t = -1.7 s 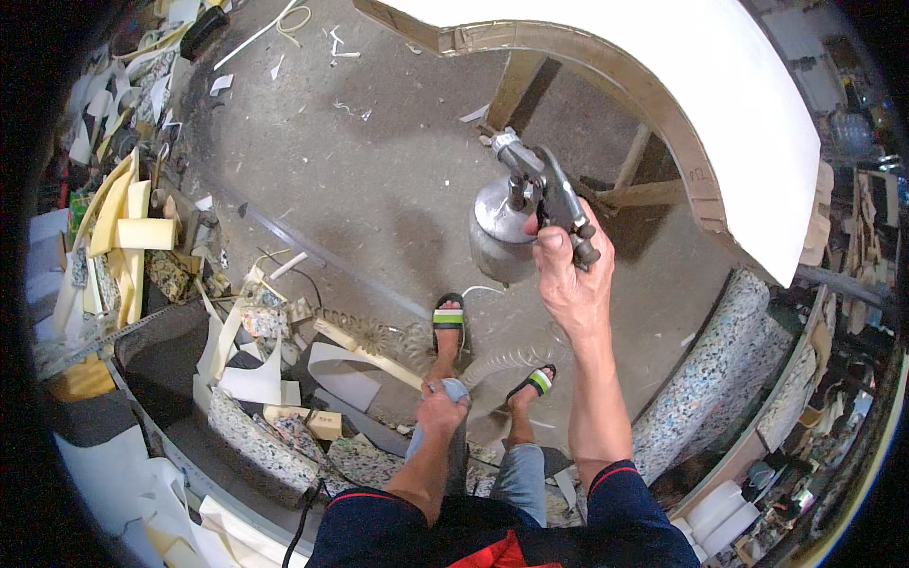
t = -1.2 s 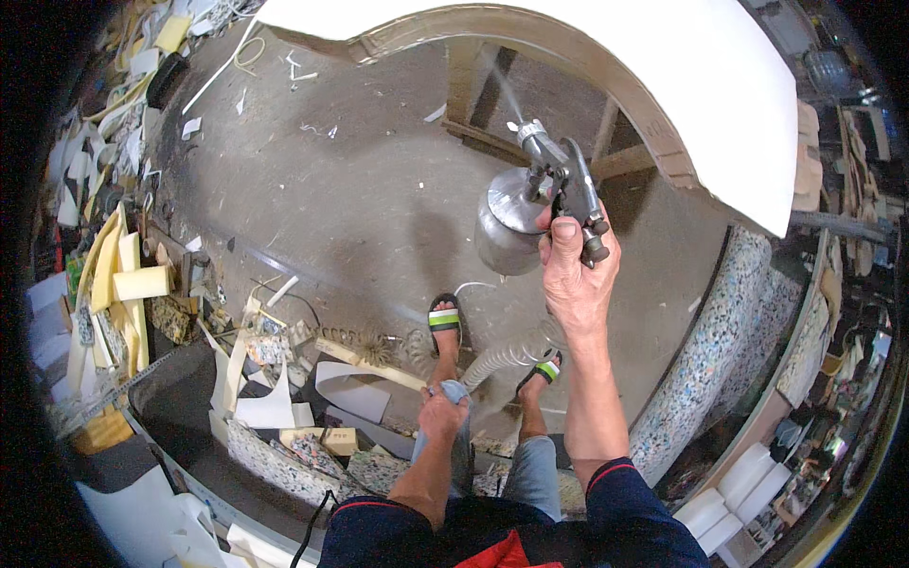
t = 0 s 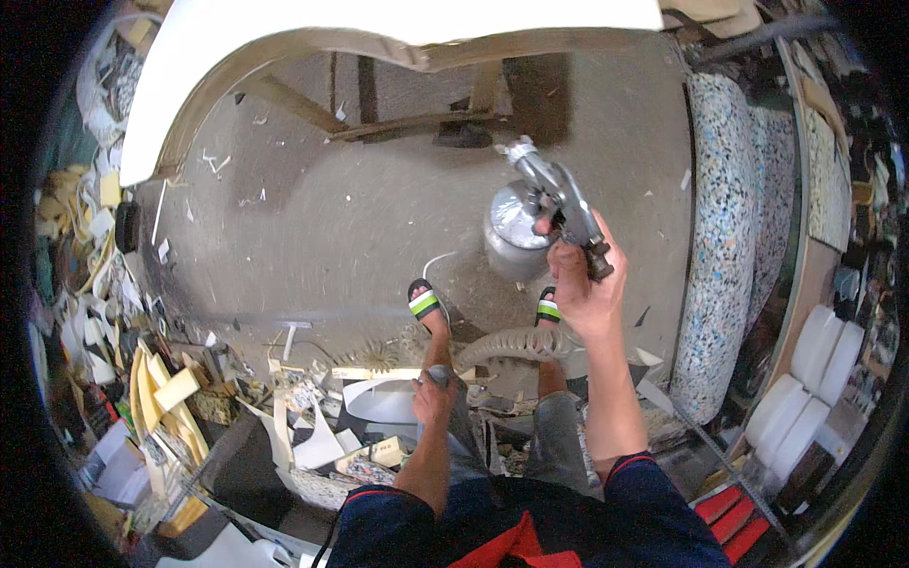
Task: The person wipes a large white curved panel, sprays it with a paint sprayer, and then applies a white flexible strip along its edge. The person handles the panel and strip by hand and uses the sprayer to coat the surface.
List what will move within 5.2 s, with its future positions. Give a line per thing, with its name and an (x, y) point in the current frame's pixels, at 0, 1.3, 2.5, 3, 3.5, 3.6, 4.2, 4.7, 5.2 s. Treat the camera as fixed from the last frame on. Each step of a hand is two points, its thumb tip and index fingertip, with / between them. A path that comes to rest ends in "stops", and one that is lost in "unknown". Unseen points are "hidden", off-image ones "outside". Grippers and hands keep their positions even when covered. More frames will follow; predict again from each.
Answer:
metal spray gun with canister: (540, 213) (701, 201) (275, 307) (154, 266) (125, 283) (123, 272) (114, 264) (122, 272) (146, 283)
left hand: (456, 382)/(424, 373) (466, 380)/(434, 370) (235, 299)/(239, 303) (197, 268)/(192, 264) (196, 301)/(191, 272) (198, 316)/(193, 283) (200, 323)/(194, 291) stops
right hand: (546, 239)/(555, 208) (737, 204)/(702, 202) (287, 334)/(303, 310) (149, 304)/(161, 265) (114, 297)/(136, 285) (110, 290)/(133, 278) (101, 280)/(126, 268) (109, 295)/(137, 273) (133, 307)/(162, 287)

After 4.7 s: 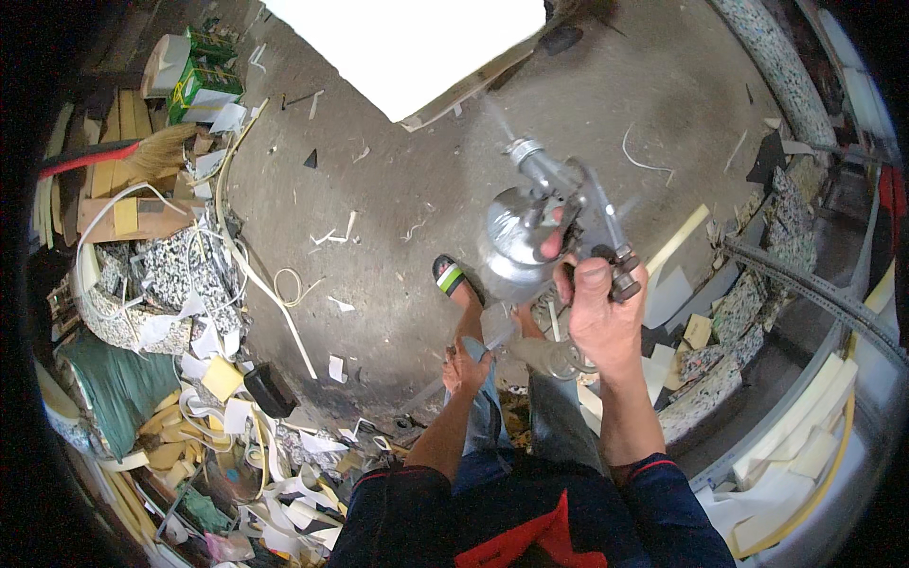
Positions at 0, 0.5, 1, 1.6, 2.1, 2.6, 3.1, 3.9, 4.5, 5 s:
metal spray gun with canister: (547, 223) (607, 196) (589, 189) (551, 220) (493, 275) (540, 266) (497, 334) (318, 293) (250, 218) (244, 218)
left hand: (490, 356)/(454, 336) (490, 358)/(453, 338) (492, 361)/(454, 340) (492, 361)/(456, 343) (493, 357)/(455, 338) (424, 326)/(399, 309) (334, 278)/(318, 277) (282, 227)/(273, 216) (225, 180)/(222, 168) (219, 174)/(216, 161)
right hand: (583, 262)/(559, 215) (643, 228)/(618, 194) (595, 211)/(595, 191) (573, 241)/(565, 227) (533, 308)/(515, 272) (580, 272)/(559, 257) (519, 374)/(527, 336) (305, 334)/(349, 296) (229, 239)/(268, 244) (229, 235)/(261, 236)

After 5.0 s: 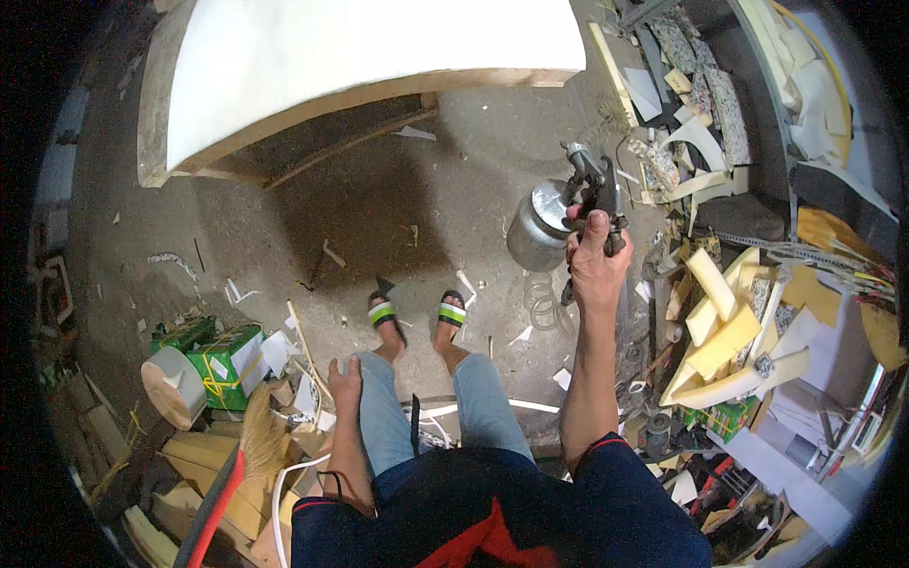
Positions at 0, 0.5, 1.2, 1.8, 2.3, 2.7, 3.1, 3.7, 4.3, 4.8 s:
metal spray gun with canister: (561, 213) (461, 230) (324, 263) (246, 281) (237, 287) (240, 280) (252, 272) (344, 257) (474, 230) (555, 217)
left hand: (355, 361)/(333, 363) (365, 404)/(330, 392) (351, 400)/(321, 391) (348, 399)/(321, 390) (346, 401)/(323, 392) (349, 402)/(323, 393) (352, 404)/(326, 396) (353, 403)/(328, 393) (361, 401)/(333, 391) (373, 404)/(342, 391)
right hand: (593, 207)/(575, 216) (495, 234)/(493, 215) (337, 288)/(357, 249) (244, 307)/(272, 266) (232, 314)/(261, 280) (234, 299)/(261, 263) (250, 285)/(269, 261) (348, 275)/(367, 246) (488, 237)/(487, 225) (578, 223)/(562, 219)

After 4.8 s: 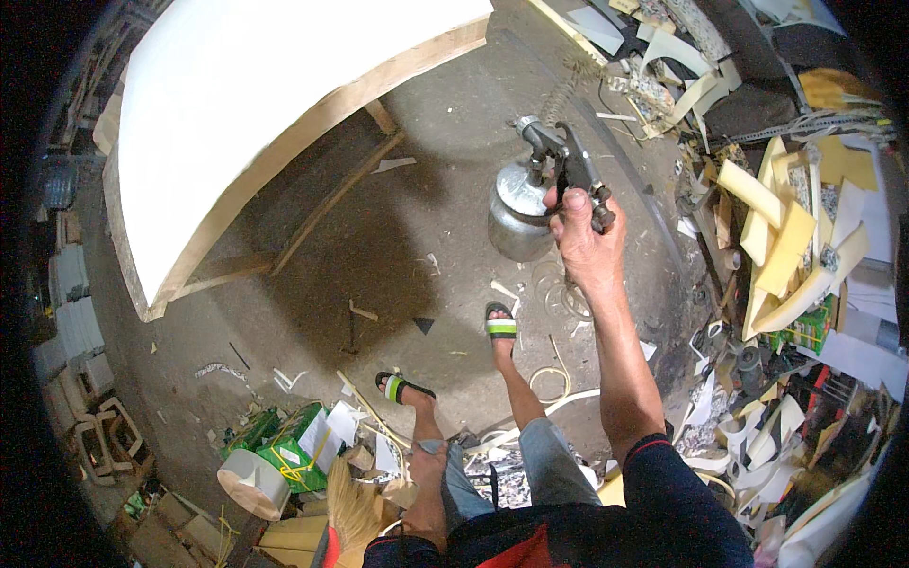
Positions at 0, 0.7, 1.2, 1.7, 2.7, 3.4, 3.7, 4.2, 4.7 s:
metal spray gun with canister: (540, 192) (598, 197) (437, 309) (378, 420) (650, 67) (683, 74) (691, 156) (675, 174) (671, 170)
left hand: (446, 447)/(412, 444) (437, 452)/(420, 456) (440, 459)/(440, 459) (412, 456)/(414, 458) (524, 431)/(500, 439) (532, 294)/(517, 308) (574, 211)/(543, 219) (620, 293)/(579, 264) (607, 292)/(571, 264)
right hand: (567, 188)/(553, 191) (642, 180)/(609, 197) (438, 301)/(463, 289) (366, 431)/(402, 384) (659, 45)/(623, 68) (697, 89)/(687, 79) (698, 164)/(700, 170) (675, 180)/(677, 189) (660, 182)/(664, 191)

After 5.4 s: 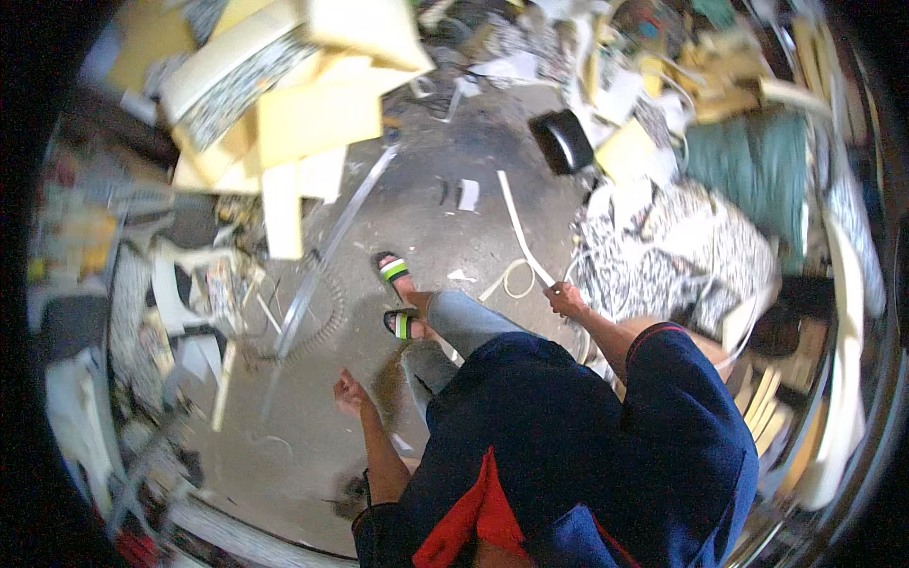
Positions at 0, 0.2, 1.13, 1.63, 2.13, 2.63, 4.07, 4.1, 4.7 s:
long white foam strip: hidden hidden (671, 101) (671, 101) (671, 101) (671, 101) (671, 101) (671, 101) (714, 110)
left hand: (346, 371)/(345, 379) (344, 372)/(342, 383) (503, 162)/(490, 168) (572, 135)/(562, 134) outside unknown
right hand: (545, 292)/(548, 301) (562, 330)/(564, 344) (584, 335)/(577, 342) (622, 279)/(614, 286) (639, 235)/(632, 241) (659, 188)/(654, 194) (636, 71)/(639, 77) (636, 72)/(639, 79) (734, 97)/(735, 99)

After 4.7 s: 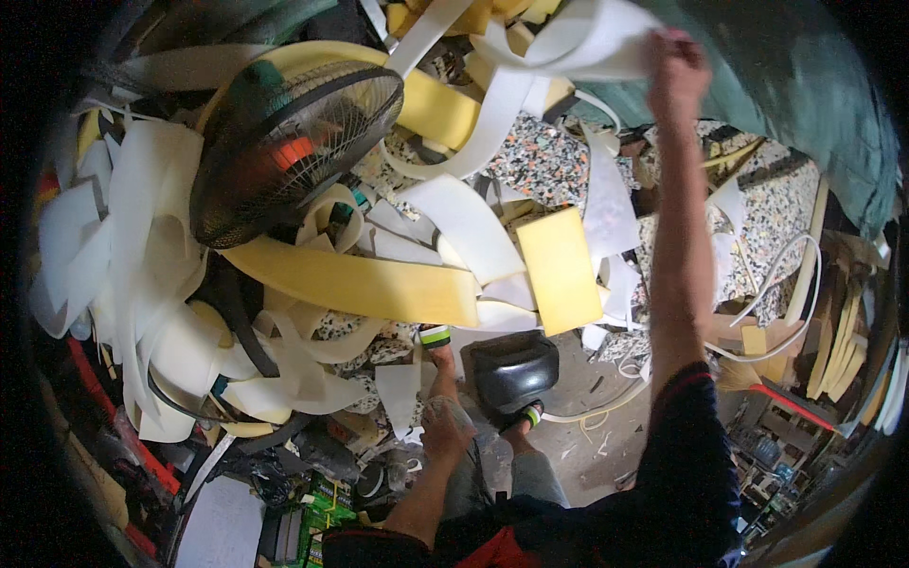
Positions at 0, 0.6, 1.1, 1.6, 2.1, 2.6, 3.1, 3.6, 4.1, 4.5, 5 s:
long white foam strip: (596, 43) (807, 486) (649, 514) (648, 518) (673, 529) outside outside outside outside outside (655, 564)
left hand: (469, 428)/(440, 403) (527, 387)/(530, 380) (734, 491)/(732, 476) (680, 492)/(672, 472) (731, 533)/(727, 527) outside outside outside outside outside outside/(646, 566)

